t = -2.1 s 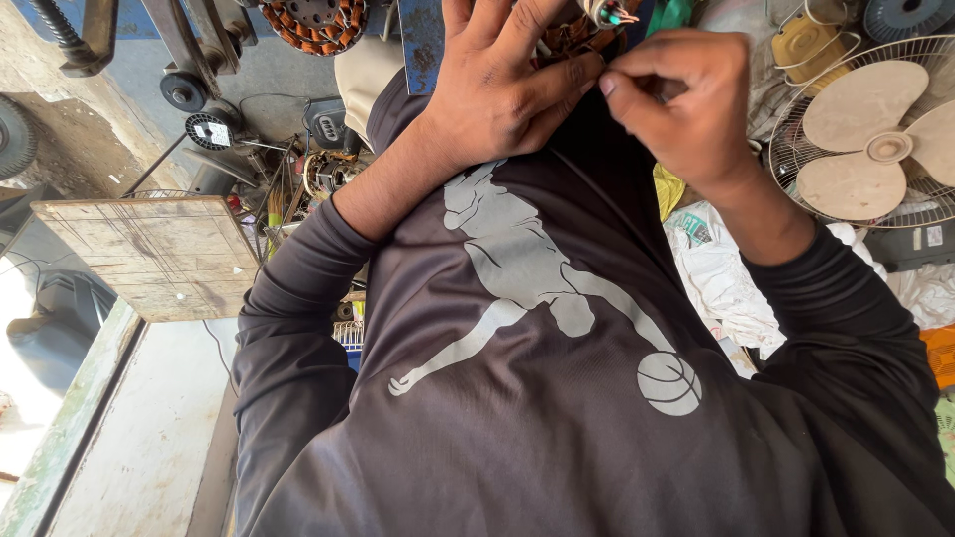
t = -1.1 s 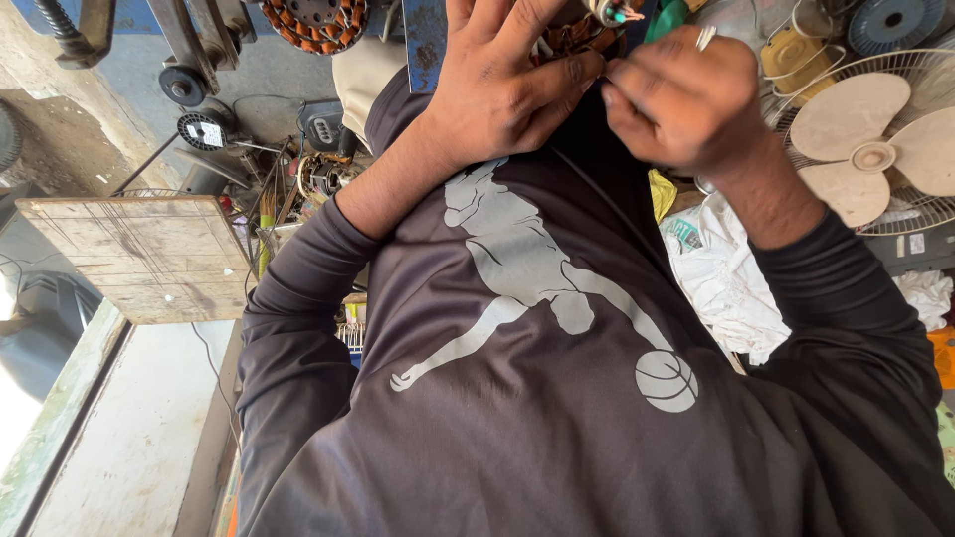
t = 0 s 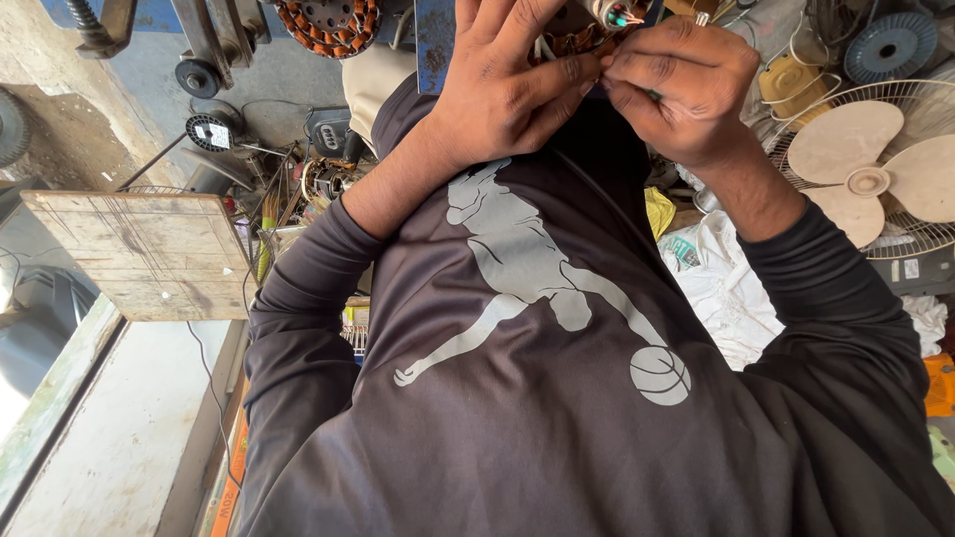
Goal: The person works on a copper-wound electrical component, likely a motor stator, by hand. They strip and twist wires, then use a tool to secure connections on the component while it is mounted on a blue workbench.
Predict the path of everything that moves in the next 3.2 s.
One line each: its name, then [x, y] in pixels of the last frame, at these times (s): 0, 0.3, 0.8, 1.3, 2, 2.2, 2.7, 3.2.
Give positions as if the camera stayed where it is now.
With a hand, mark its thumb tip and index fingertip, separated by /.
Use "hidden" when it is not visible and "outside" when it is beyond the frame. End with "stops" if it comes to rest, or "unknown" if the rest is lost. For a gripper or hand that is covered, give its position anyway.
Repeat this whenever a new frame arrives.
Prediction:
thin red lead wire with copper end: [600, 78] [605, 75] [609, 66] [632, 49] [604, 32] [641, 29] hidden hidden
left hand: [567, 84]/[598, 55] [569, 80]/[592, 46] [593, 94]/[594, 62] [575, 61]/[584, 37] [564, 86]/[580, 52] [587, 81]/[607, 39] [627, 31]/outside [598, 33]/outside
right hand: [603, 72]/[607, 65] [607, 75]/[617, 68] [621, 66]/[622, 52] [649, 57]/[656, 53] [627, 36]/[632, 20] [661, 24]/[661, 15] [658, 13]/[669, 12] [628, 56]/[640, 36]

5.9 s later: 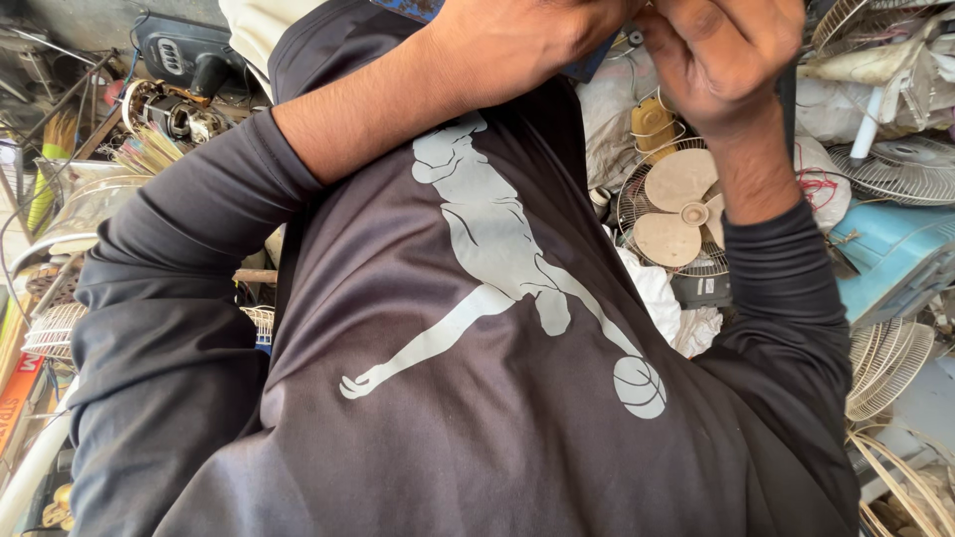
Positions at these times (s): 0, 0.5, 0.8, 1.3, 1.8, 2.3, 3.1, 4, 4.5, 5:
right hand: [648, 11]/outside [667, 3]/[655, 21] [651, 22]/outside [674, 19]/outside [666, 28]/[656, 50] [670, 39]/[679, 25] [671, 16]/[654, 61] [673, 25]/[654, 54] [675, 23]/[651, 53] [665, 71]/[681, 50]

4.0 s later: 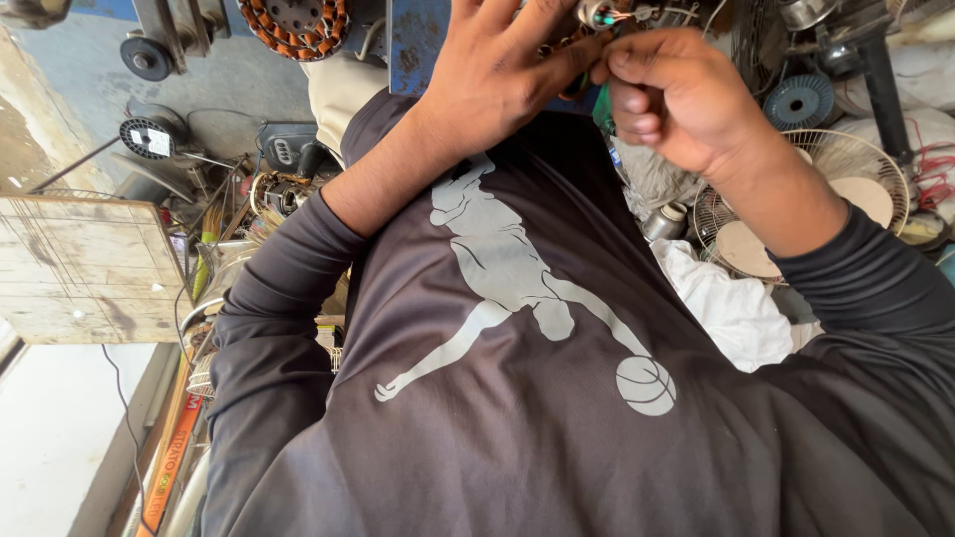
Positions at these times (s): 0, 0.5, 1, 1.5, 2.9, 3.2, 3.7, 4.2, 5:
thin red lead wire with copper end: [603, 57] [616, 52] [612, 70] [612, 78] [602, 61] [592, 65] [591, 63] [594, 62] [598, 70]
left hand: [552, 79]/[593, 38] [555, 80]/[587, 51] [586, 104]/[599, 58] [554, 82]/[569, 53] [563, 82]/[589, 50] [562, 79]/[590, 54] [560, 80]/[585, 65] [560, 84]/[593, 70] [570, 81]/[599, 69]
right hand: [611, 52]/[605, 80] [620, 49]/[609, 77] [619, 92]/[631, 70] [628, 71]/[633, 75] [611, 75]/[613, 72] [606, 70]/[609, 74] [598, 64]/[601, 66] [605, 70]/[615, 59] [592, 83]/[604, 68]

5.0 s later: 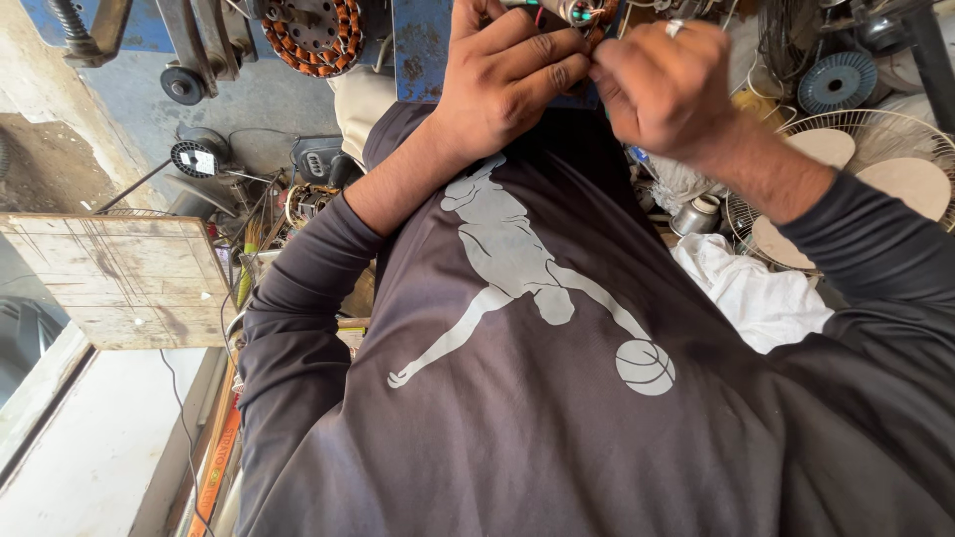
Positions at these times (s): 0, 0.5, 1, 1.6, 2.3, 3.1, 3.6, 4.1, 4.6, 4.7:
thin red lead wire with copper end: [591, 58] [592, 55] [599, 57] [598, 53] [601, 55] [602, 53] [613, 51] stops
left hand: [562, 71]/[589, 57] [570, 72]/[593, 56] [570, 71]/[593, 54] [567, 67]/[594, 53] [571, 67]/[602, 52] [576, 61]/[602, 49] [603, 60]/[608, 41] [595, 52]/[610, 31] [596, 56]/[618, 27] [596, 53]/[620, 27]
right hand: [588, 72]/[599, 56] [602, 67]/[617, 61] [603, 69]/[620, 56] [601, 62]/[617, 55] [610, 62]/[611, 64] [610, 48]/[618, 66] [624, 48]/[626, 45] [603, 53]/[608, 44] [626, 40]/[618, 37] [618, 53]/[612, 41]

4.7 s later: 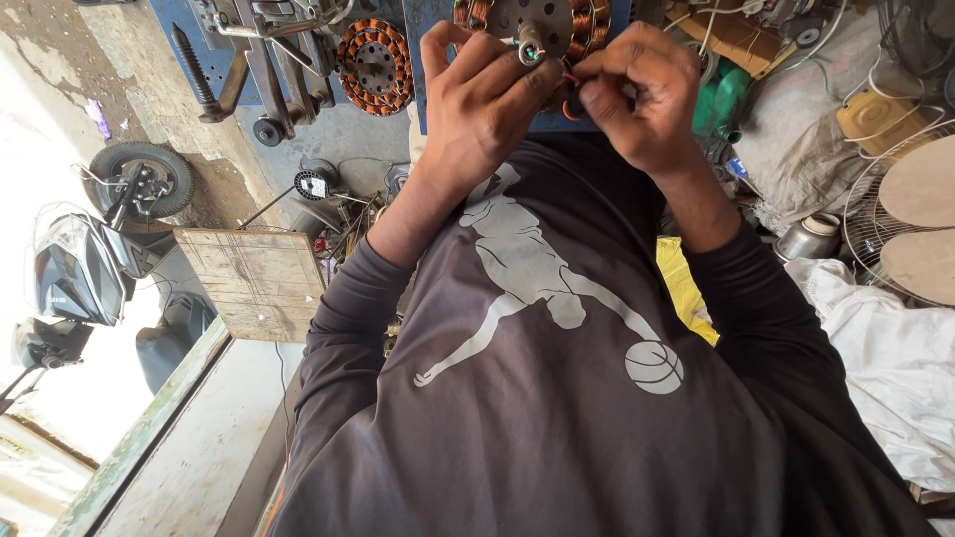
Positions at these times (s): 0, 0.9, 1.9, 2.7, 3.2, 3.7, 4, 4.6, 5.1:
thin red lead wire with copper end: [571, 76] [571, 80] [567, 62] [518, 69] hidden hidden hidden hidden hidden
left hand: [551, 84]/[562, 60] [546, 85]/[565, 58] [538, 88]/[546, 61] [528, 78]/[522, 43] [514, 49]/[510, 15] [509, 48]/[511, 23] [528, 86]/[549, 61] [535, 79]/[547, 57] [539, 88]/[553, 58]
right hand: [580, 80]/[581, 69] [571, 78]/[575, 78] [569, 65]/[575, 64] [558, 102]/[573, 62] [530, 76]/[547, 60] [554, 79]/[557, 67] [562, 82]/[566, 60] [567, 74]/[564, 60] [551, 74]/[553, 59]

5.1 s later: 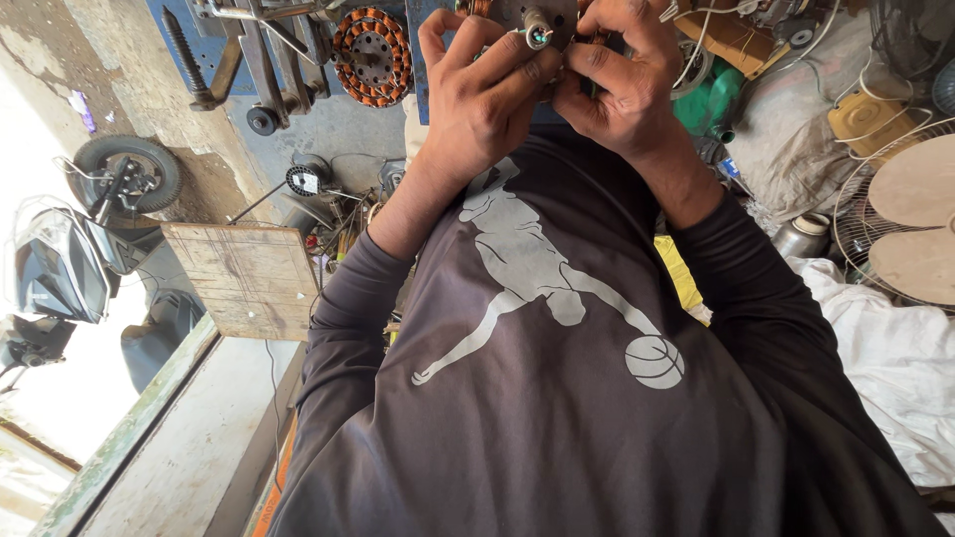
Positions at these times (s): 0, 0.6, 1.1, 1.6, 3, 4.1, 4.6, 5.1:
left hand: [543, 79]/[559, 48] [518, 51]/[518, 40] [518, 51]/[515, 50] [519, 50]/[521, 42] [521, 62]/[522, 48] [521, 67]/[521, 49] [541, 75]/[539, 47] [525, 84]/[545, 64]
right hand: [555, 65]/[558, 50] [554, 67]/[562, 50] [548, 72]/[563, 60] [546, 75]/[560, 35] [526, 64]/[540, 52] [544, 66]/[552, 57] [578, 62]/[565, 57] [554, 83]/[551, 70]

